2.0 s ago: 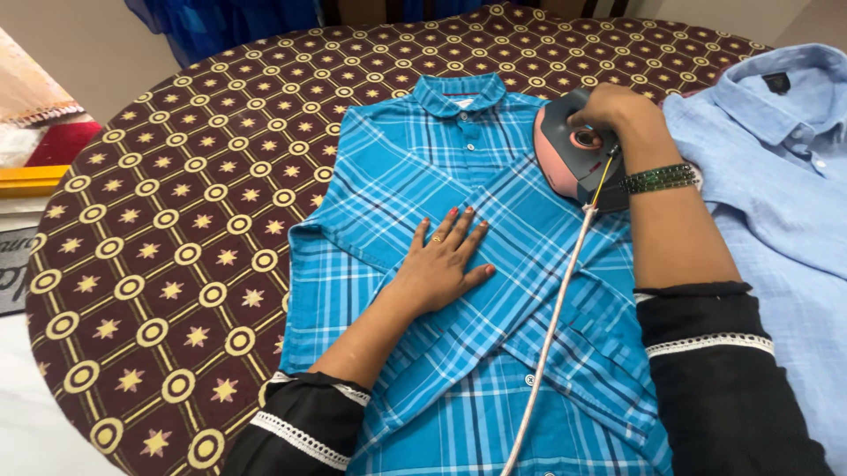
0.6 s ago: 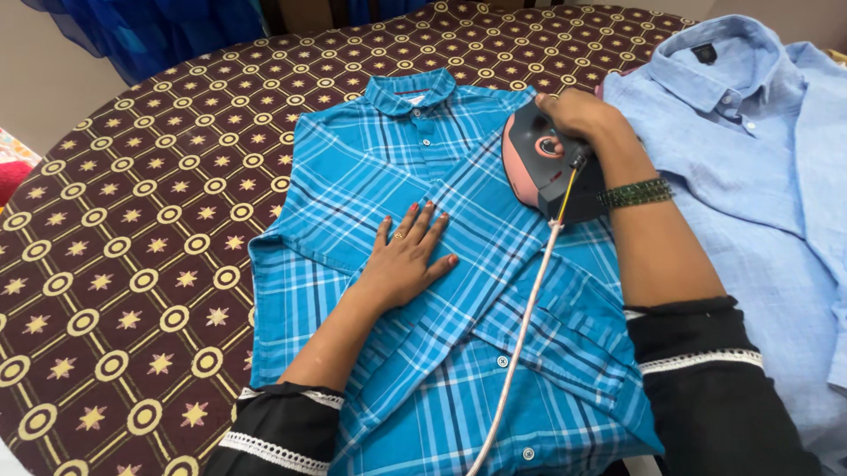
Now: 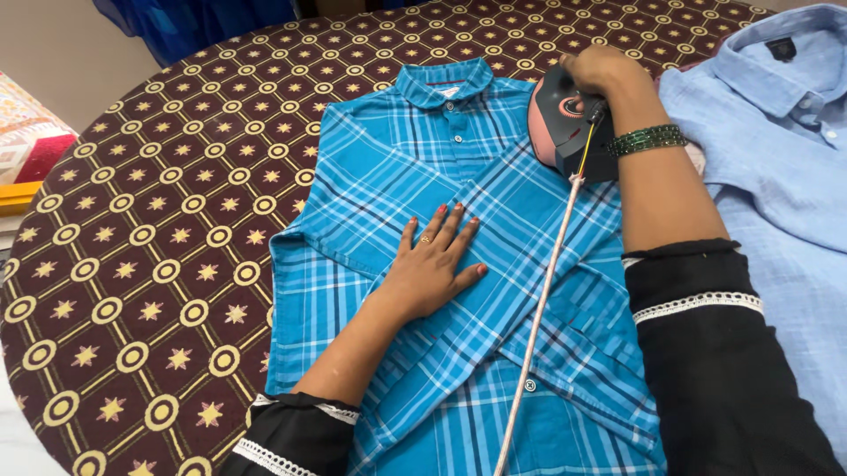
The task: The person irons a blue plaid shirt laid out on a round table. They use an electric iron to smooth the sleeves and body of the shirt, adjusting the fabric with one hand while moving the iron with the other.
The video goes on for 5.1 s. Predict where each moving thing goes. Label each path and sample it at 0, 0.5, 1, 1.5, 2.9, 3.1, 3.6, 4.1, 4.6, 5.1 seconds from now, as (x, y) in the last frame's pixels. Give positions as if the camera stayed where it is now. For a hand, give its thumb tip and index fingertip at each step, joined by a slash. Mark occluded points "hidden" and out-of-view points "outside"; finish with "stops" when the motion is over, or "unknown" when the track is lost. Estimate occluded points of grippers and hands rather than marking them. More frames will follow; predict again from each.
grey and pink electric iron: (572, 122) (584, 151) (615, 197) (629, 247) (546, 130) (562, 137) (612, 186) (652, 235) (619, 238) (627, 253)
left hand: (484, 269)/(472, 220) (483, 269)/(473, 218) (478, 263)/(470, 215) (455, 253)/(451, 211) stops
right hand: (562, 55)/(585, 83) (571, 88)/(593, 99) (592, 154)/(598, 155) (611, 230)/(619, 229) (532, 86)/(557, 101) (550, 93)/(575, 108) (589, 153)/(611, 153) (627, 199)/(645, 196) (579, 185)/(613, 192) (598, 226)/(615, 210)

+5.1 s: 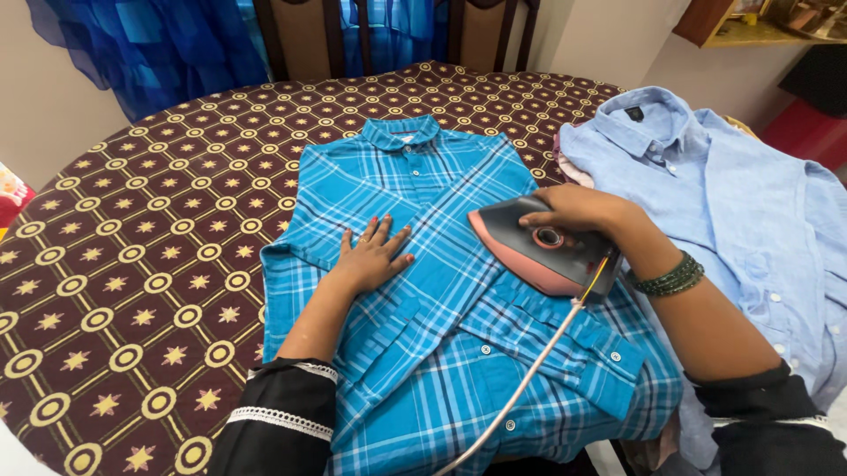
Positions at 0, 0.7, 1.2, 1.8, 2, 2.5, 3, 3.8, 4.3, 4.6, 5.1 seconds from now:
grey and pink electric iron: (547, 246) (521, 286) (520, 287) (556, 291) (555, 278) (495, 269) (452, 254) (442, 252) (479, 289) (443, 257) (399, 200)
left hand: (412, 258)/(409, 228) (409, 258)/(408, 230) (407, 258)/(407, 229) (407, 257)/(408, 231) (405, 257)/(406, 231) (386, 262)/(399, 232) (375, 264)/(375, 205) (374, 261)/(358, 218) stops
right hand: (523, 225)/(535, 216) (540, 288)/(513, 268) (542, 288)/(509, 265) (567, 287)/(551, 265) (555, 271)/(546, 254) (476, 256)/(492, 240) (422, 229)/(448, 225) (409, 221)/(432, 220) (443, 255)/(477, 255) (409, 223)/(436, 223) (371, 167)/(389, 165)

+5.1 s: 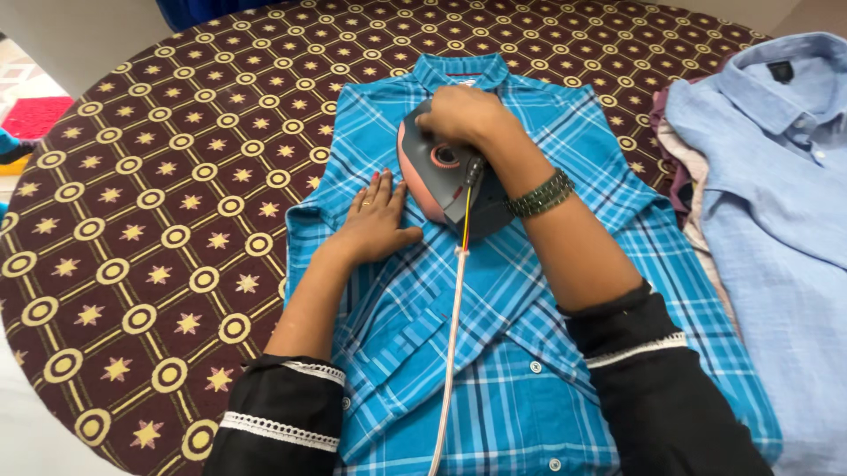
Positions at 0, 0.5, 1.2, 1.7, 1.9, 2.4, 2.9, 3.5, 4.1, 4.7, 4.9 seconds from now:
grey and pink electric iron: (450, 168) (462, 178) (572, 263) (551, 191) (546, 164) (565, 195) (589, 209) (559, 142) (566, 152) (622, 213) (621, 193)
left hand: (419, 235)/(399, 180) (416, 232)/(395, 179) (415, 230)/(398, 181) (445, 225)/(437, 185) (481, 256)/(482, 214) stops
right hand: (423, 125)/(444, 123) (433, 129)/(453, 130) (544, 212)/(574, 218) (531, 141)/(558, 145) (530, 116)/(555, 119) (547, 143)/(568, 147) (568, 157)/(599, 163) (537, 100)/(565, 101) (548, 109)/(572, 114) (605, 160)/(634, 168) (606, 145)/(637, 155)

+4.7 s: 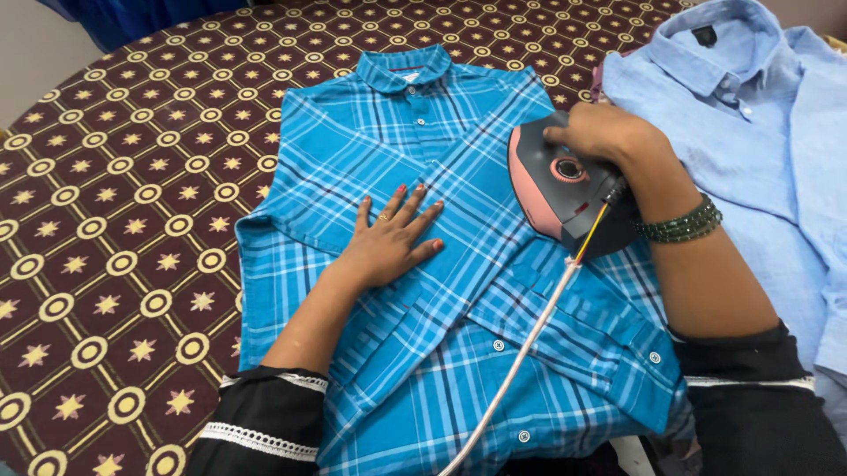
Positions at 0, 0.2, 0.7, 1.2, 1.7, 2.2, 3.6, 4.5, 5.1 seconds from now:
grey and pink electric iron: (572, 184) (569, 165) (531, 116) (531, 121) (562, 172) (567, 186) (561, 185) (462, 274) (526, 210)
left hand: (440, 246)/(439, 204) (441, 245)/(439, 204) (440, 244)/(437, 205) (440, 244)/(438, 204) (438, 242)/(436, 204) (436, 244)/(435, 207) (433, 247)/(432, 207) (391, 230)/(392, 197) (390, 230)/(391, 197)
right hand: (548, 134)/(577, 139) (547, 120)/(579, 127) (515, 73)/(538, 77) (514, 81)/(536, 91) (540, 130)/(572, 134) (545, 158)/(563, 149) (557, 180)/(551, 145) (477, 276)/(429, 269) (524, 209)/(499, 183)

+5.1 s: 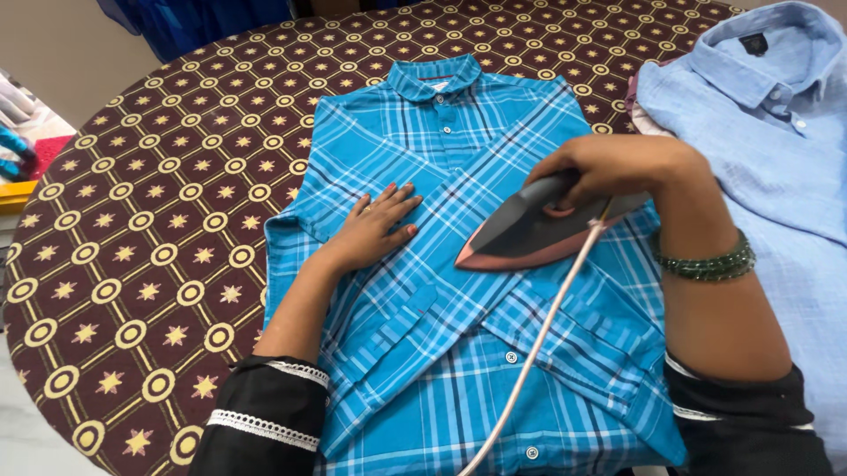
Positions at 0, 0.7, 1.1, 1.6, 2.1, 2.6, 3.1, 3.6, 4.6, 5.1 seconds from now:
grey and pink electric iron: (553, 219) (489, 269) (450, 336) (507, 260) (529, 223) (543, 223) (552, 222) (521, 191) (542, 185) (562, 215)
right hand: (551, 218)/(527, 191) (502, 274)/(465, 254) (455, 371)/(439, 329) (490, 262)/(496, 235) (505, 194)/(539, 183) (520, 189)/(542, 175) (549, 219)/(528, 156) (513, 163)/(502, 123) (531, 147)/(537, 109) (556, 180)/(576, 171)

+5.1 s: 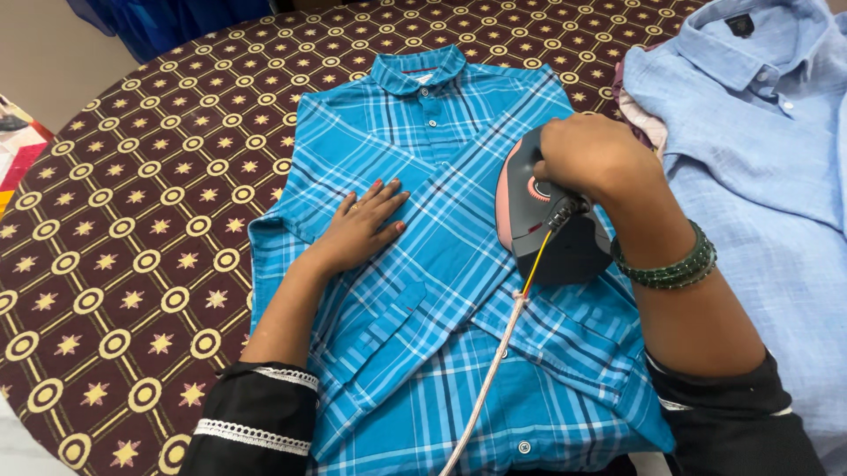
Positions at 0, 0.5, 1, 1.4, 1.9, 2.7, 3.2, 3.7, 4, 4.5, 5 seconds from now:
grey and pink electric iron: (549, 206) (552, 165) (562, 196) (558, 161) (562, 190) (564, 174) (559, 205) (563, 172) (551, 134) (545, 123) (580, 175)
right hand: (542, 171)/(562, 162) (546, 127)/(556, 107) (555, 157)/(575, 145) (550, 121)/(562, 95) (554, 153)/(576, 138) (558, 135)/(572, 118) (555, 162)/(574, 147) (556, 132)/(573, 118) (543, 99)/(547, 74) (536, 89)/(535, 53) (573, 152)/(561, 97)

